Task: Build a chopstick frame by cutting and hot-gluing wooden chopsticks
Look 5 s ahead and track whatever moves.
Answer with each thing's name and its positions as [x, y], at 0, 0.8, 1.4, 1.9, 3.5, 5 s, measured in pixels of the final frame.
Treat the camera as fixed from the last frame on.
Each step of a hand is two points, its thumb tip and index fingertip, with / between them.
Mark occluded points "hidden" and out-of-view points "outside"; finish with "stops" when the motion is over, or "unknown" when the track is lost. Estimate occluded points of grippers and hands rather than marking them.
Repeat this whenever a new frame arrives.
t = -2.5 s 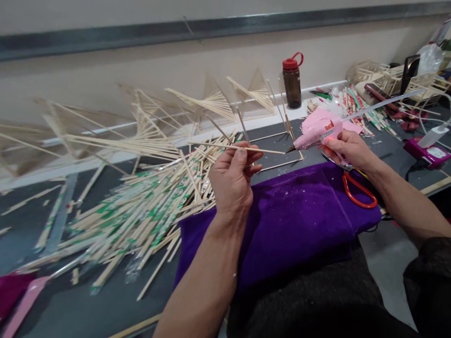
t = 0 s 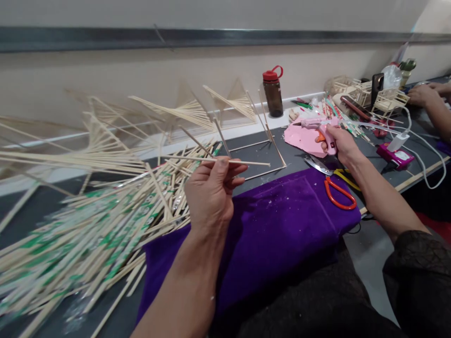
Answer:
pink hot glue gun: [321, 129] [318, 128] [320, 138] [319, 139] stops
single wooden chopstick: [215, 161] [219, 161] [89, 136] [76, 136] hidden [215, 138]
left hand: [230, 153]/[227, 162] [233, 154]/[231, 163] [124, 135]/[122, 143] [105, 129]/[100, 140] unknown
right hand: [322, 121]/[319, 133] [320, 148]/[315, 134] [326, 145]/[331, 146] [322, 140]/[329, 135] [240, 207]/[245, 216] [256, 187]/[258, 192]

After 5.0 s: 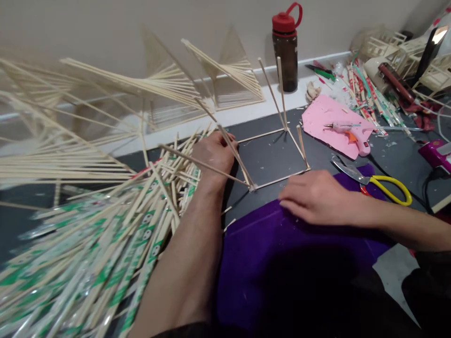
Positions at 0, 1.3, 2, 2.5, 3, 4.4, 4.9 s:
single wooden chopstick: [216, 121] [230, 119] [227, 118] [223, 116] [227, 117] [225, 115] [231, 116]
left hand: [233, 143]/[232, 142] [236, 141]/[240, 140] [236, 141]/[239, 140] [230, 141]/[233, 136] [232, 143]/[232, 132] [235, 142]/[242, 137] [237, 143]/[239, 137]
right hand: [283, 202]/[283, 203] [310, 166]/[310, 169] stops

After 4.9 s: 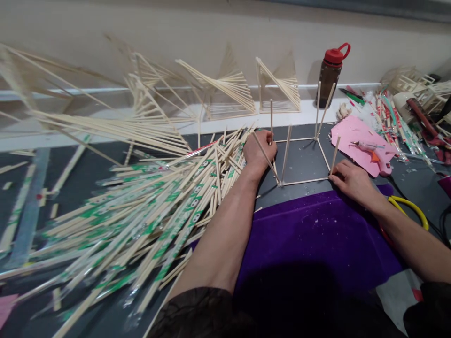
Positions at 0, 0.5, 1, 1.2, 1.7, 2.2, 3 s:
single wooden chopstick: [272, 120] [274, 124] [292, 141] [294, 141] [299, 140] [298, 140] [255, 103]
left hand: [271, 143]/[273, 138] [262, 138]/[267, 136] [268, 139]/[271, 132] [274, 142]/[280, 136] [283, 144]/[287, 146] [282, 143]/[285, 144] [265, 138]/[263, 134]

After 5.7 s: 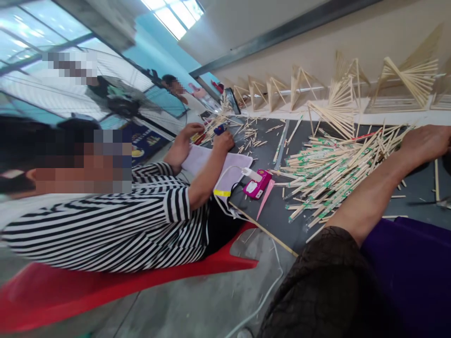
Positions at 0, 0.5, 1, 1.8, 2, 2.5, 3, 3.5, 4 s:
single wooden chopstick: hidden outside [449, 105] [433, 109] [432, 109] [434, 105] [441, 106] stops
left hand: [448, 140]/outside [437, 137]/[436, 138] [432, 138]/[431, 136] [435, 137]/[430, 139] [434, 138]/[430, 139] [434, 137]/[429, 135] [437, 135]/[424, 134] [441, 134]/[427, 136] [440, 137]/[430, 136]

